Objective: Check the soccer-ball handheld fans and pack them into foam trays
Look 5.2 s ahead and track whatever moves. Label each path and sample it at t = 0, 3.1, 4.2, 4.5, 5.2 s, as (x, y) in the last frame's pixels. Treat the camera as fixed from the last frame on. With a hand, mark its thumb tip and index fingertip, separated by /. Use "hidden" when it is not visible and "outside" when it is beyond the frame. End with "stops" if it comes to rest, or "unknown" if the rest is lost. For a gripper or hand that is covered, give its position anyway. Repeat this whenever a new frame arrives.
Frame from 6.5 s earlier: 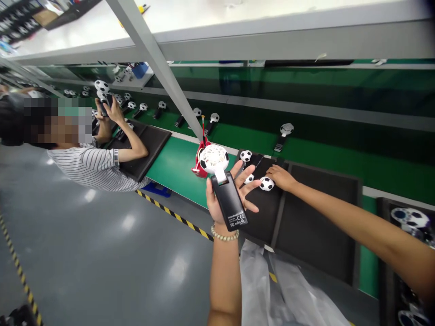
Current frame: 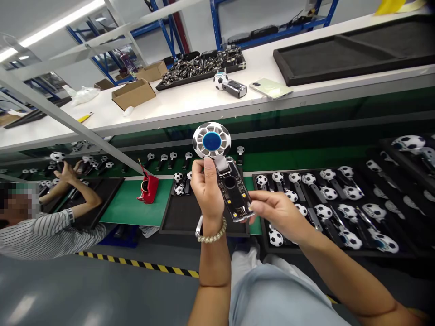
soccer-ball handheld fan: (224, 172) outside hidden hidden outside
left hand: (209, 160)/(216, 165) outside unknown

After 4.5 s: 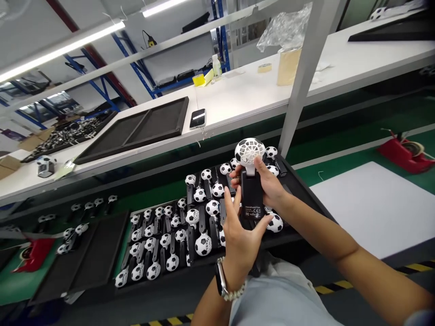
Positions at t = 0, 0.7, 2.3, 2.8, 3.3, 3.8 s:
soccer-ball handheld fan: (251, 181) (217, 197) (79, 248) (86, 242) stops
soccer-ball handheld fan: (110, 204) (110, 204) (110, 204) (107, 212) (67, 240) (32, 283)
soccer-ball handheld fan: (97, 206) (97, 206) (97, 206) (97, 206) (84, 224) (57, 262)
left hand: (269, 218)/(225, 187) (205, 214)/(205, 199) unknown
right hand: (255, 154)/(239, 168) (212, 174)/(201, 195) (75, 248)/(72, 249) (104, 217)/(109, 216) (64, 245)/(75, 239) (37, 280)/(34, 273)

